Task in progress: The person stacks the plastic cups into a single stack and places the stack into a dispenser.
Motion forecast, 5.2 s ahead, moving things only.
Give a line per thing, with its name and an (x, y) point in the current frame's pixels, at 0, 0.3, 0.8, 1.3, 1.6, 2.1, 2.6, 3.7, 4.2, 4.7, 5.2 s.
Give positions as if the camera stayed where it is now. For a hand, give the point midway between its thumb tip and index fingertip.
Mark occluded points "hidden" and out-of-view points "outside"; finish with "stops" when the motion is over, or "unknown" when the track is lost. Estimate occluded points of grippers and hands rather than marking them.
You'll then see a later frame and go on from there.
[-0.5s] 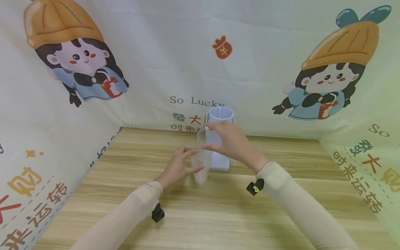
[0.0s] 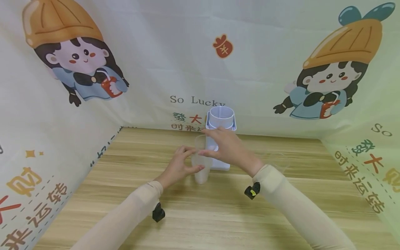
clear plastic cup: (202, 149) (202, 154) (201, 160) (202, 161) (201, 162) (202, 163) (201, 163) (202, 164) (202, 164) hidden hidden
right hand: (196, 141) (194, 143) (193, 150) (194, 152) (197, 152) (199, 153) (200, 153) (200, 154) (201, 154) (208, 154) (235, 147)

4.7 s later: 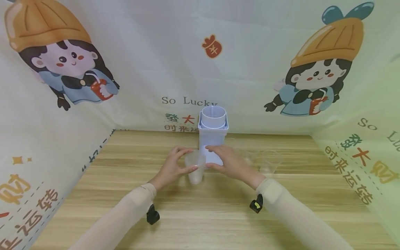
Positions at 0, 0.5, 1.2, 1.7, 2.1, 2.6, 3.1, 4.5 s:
clear plastic cup: (269, 163) (269, 163) (269, 163) (268, 165) (268, 165) (267, 165) (266, 165) (260, 160)
right hand: (201, 154) (228, 146) (253, 151) (258, 152) (260, 152) (260, 153) (259, 153) (255, 147)

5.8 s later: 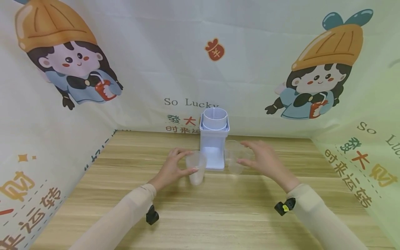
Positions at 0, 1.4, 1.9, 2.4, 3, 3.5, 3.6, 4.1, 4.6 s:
clear plastic cup: (238, 159) (219, 152) (216, 144) (203, 143) (198, 146) (197, 157) (197, 159) (198, 163) (198, 164)
right hand: (232, 149) (214, 144) (212, 137) (200, 136) (194, 139) (192, 147) (192, 148) (192, 153) (192, 153)

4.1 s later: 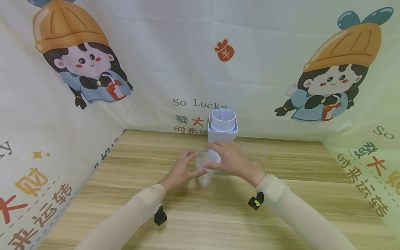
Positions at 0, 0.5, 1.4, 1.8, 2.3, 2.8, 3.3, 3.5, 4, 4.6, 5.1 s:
clear plastic cup: (257, 160) (257, 160) (257, 160) (257, 160) (257, 160) (256, 158) (256, 159) (257, 161) (252, 165) (246, 167) (238, 167)
right hand: (200, 154) (200, 154) (202, 154) (219, 150) (244, 145) (246, 146) (249, 148) (249, 150) (244, 154) (238, 156) (229, 157)

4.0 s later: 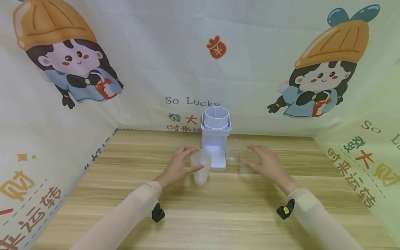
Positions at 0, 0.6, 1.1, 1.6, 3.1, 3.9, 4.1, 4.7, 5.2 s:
clear plastic cup: (246, 162) (240, 165) (231, 164) (225, 158) (210, 141) (203, 143) (200, 145) (199, 159) (200, 162)
right hand: (238, 152) (232, 154) (223, 154) (218, 149) (204, 133) (195, 136) (194, 137) (193, 148) (193, 152)

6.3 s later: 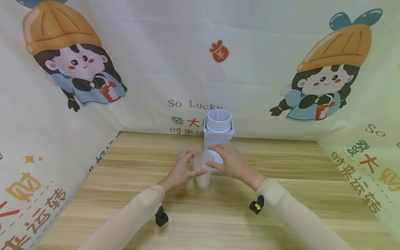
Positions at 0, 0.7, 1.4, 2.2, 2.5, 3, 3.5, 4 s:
clear plastic cup: (235, 157) (235, 157) (235, 160) (235, 162) (230, 166) (227, 167) (225, 159) (225, 151)
right hand: (203, 153) (225, 145) unknown

